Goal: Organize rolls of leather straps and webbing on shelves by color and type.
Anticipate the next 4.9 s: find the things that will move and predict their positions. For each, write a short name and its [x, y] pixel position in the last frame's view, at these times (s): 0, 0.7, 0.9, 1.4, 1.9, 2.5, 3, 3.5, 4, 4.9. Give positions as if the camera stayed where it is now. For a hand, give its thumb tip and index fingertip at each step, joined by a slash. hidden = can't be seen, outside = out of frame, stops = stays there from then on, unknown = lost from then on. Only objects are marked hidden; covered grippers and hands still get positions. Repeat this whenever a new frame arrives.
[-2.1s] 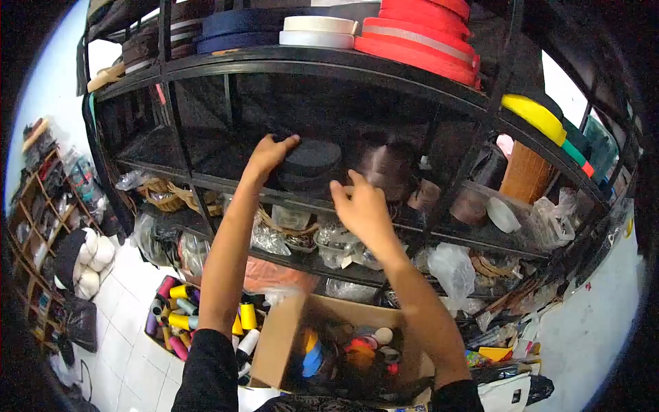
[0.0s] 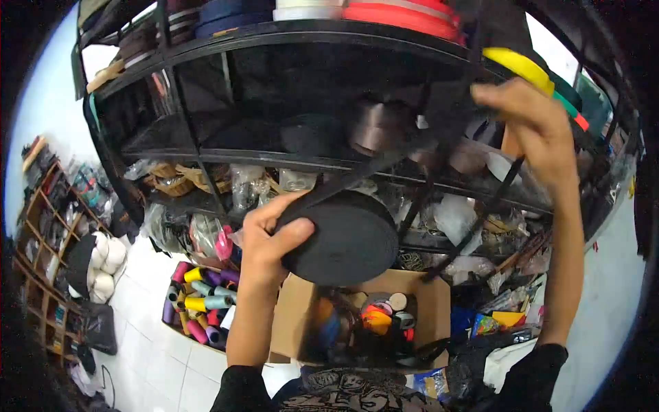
large black webbing roll: [338, 238] [359, 212] [365, 243] [393, 246] [411, 242] [406, 258] [426, 219] [422, 253] [438, 242] [491, 187]
left hand: [311, 227]/[315, 193] [306, 212]/[320, 193] [322, 215]/[337, 204] [369, 213]/[371, 207] [410, 206]/[403, 197] [420, 229]/[417, 218] [400, 176]/[395, 170] [425, 210]/[423, 209] [408, 198]/[419, 203] [467, 165]/[474, 166]
right hand: [508, 117]/[482, 95] [376, 253]/[417, 212] [398, 255]/[417, 209] [421, 242]/[435, 217] [445, 245]/[452, 216] [433, 256]/[439, 221] [452, 235]/[472, 195] [453, 240]/[456, 214] [470, 232]/[481, 210] [456, 232]/[540, 194]

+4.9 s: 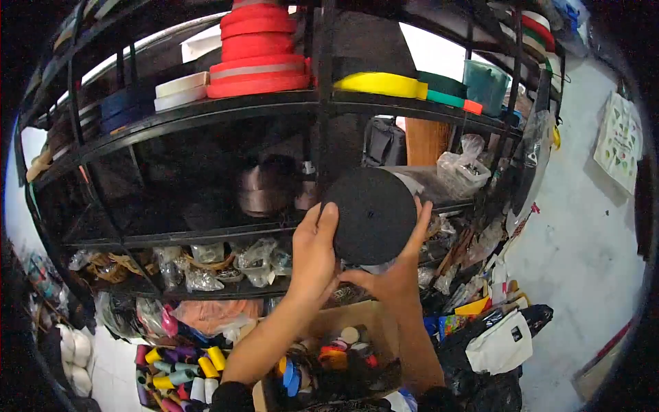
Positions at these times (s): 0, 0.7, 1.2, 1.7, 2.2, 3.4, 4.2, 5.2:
large black webbing roll: [369, 215] [382, 47] [383, 55] hidden hidden hidden hidden hidden
small black webbing roll: hidden hidden hidden hidden hidden [352, 385] [346, 382] [360, 351]
left hand: [333, 205]/[348, 201] [364, 38]/[367, 26] [352, 51]/[360, 37] [273, 330]/[280, 329] [306, 396]/[302, 394] [301, 376]/[305, 376] [296, 388]/[300, 385] [295, 372]/[297, 368]
right hand: [344, 268]/[430, 202] [377, 42]/[429, 25] [389, 40]/[417, 32] [360, 324]/[358, 322] [358, 388]/[359, 381] [358, 404]/[366, 391] [349, 396]/[354, 380] [368, 351]/[372, 344]

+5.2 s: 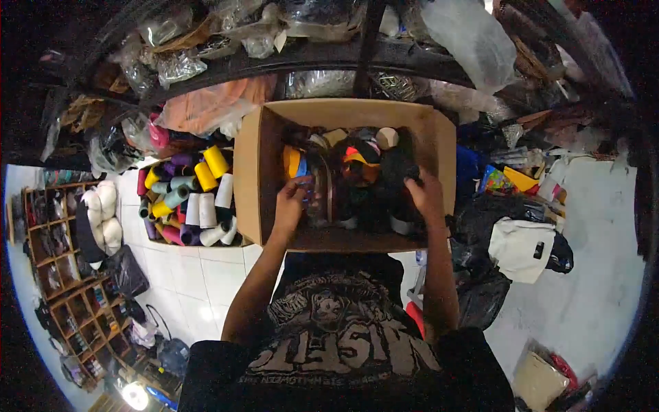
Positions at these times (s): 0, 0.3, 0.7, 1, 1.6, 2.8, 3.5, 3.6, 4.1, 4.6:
small black webbing roll: [397, 173] [382, 156] [349, 175] [325, 123] [270, 94] [309, 147] [304, 220] [267, 203] [234, 201] [249, 196]
left hand: [307, 185]/[310, 178] [349, 160]/[346, 116] [335, 192]/[333, 134] [280, 140]/[279, 89] [216, 124]/[232, 95] [270, 180]/[271, 130] [322, 255]/[303, 206] [286, 249]/[258, 196] [229, 231]/[203, 182] [234, 222]/[215, 172]
right hand: [407, 179]/[415, 168] [413, 176]/[417, 140] [385, 199]/[378, 122] [305, 223]/[307, 121] [309, 195]/[313, 146] [341, 216]/[335, 85] [355, 222]/[351, 207] [364, 211]/[352, 192] [359, 199]/[342, 175] [351, 231]/[341, 237]

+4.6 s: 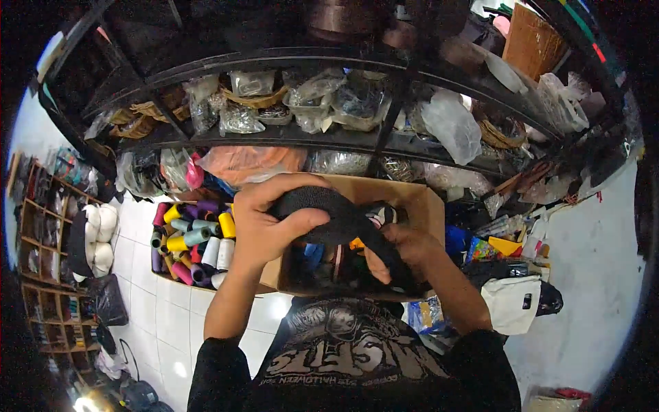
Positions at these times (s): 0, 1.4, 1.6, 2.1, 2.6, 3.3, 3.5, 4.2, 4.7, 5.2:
small black webbing roll: [314, 214] [142, 173] [143, 171] [186, 143] [240, 170] [349, 225] [353, 223] [347, 230] [349, 219] [344, 218]
left hand: [322, 214]/[315, 183] [100, 163]/[114, 146] [98, 165]/[110, 147] [133, 139]/[146, 128] [223, 148]/[230, 138] [362, 214]/[356, 190] [342, 193]/[344, 186] [340, 204]/[340, 209] [320, 186]/[338, 195] [323, 182]/[336, 194]
right hand: [374, 256]/[365, 262] [477, 205]/[474, 198] [540, 194]/[541, 182] [616, 274]/[622, 264] [567, 348]/[572, 332] [353, 238]/[369, 188] [357, 230]/[372, 192] [350, 241]/[359, 201] [346, 226]/[361, 190] [343, 224]/[354, 189]

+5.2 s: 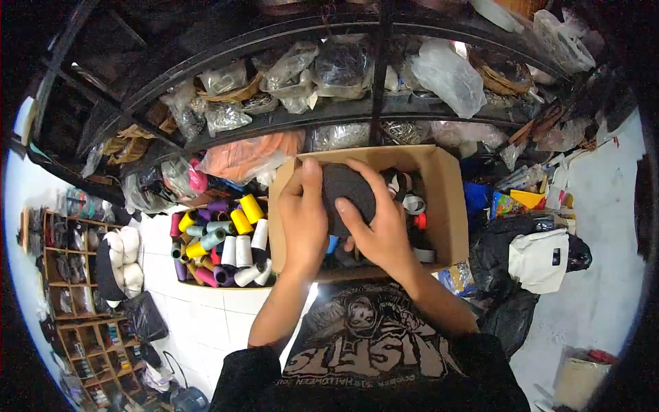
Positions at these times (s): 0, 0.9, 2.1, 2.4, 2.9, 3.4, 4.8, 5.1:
small black webbing roll: [344, 200] [344, 198] [326, 208] [342, 207] [349, 207] [346, 204] [345, 222] [348, 203]
left hand: [313, 164]/[332, 174] [322, 164]/[341, 174] [321, 185]/[325, 176] [320, 174]/[334, 178] [329, 177]/[340, 189] [320, 169]/[337, 176] [357, 206]/[361, 193] [337, 168]/[348, 170]
right hand: [342, 207]/[349, 166] [342, 205]/[364, 162] [357, 237]/[345, 192] [343, 214]/[348, 168] [349, 204]/[358, 172] [350, 210]/[360, 168] [347, 228]/[362, 165] [341, 212]/[355, 155]

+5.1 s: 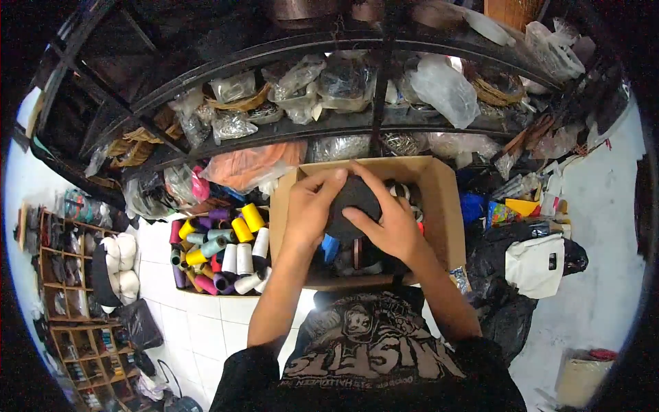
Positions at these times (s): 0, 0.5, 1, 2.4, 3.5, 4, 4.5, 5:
small black webbing roll: [352, 208] [355, 212] [358, 216] [348, 225] [337, 228] [357, 203] [358, 189] [352, 198]
left hand: [343, 175]/[352, 178] [348, 177]/[354, 178] [361, 190]/[363, 187] [354, 190]/[357, 198] [353, 200]/[350, 195] [352, 164]/[353, 168] [344, 153]/[353, 160] [367, 172]/[360, 166]
right hand: [346, 216]/[359, 163] [351, 214]/[358, 169] [358, 224]/[359, 170] [350, 227]/[359, 167] [382, 238]/[382, 144] [346, 220]/[371, 155] [344, 206]/[371, 153] [347, 217]/[366, 176]

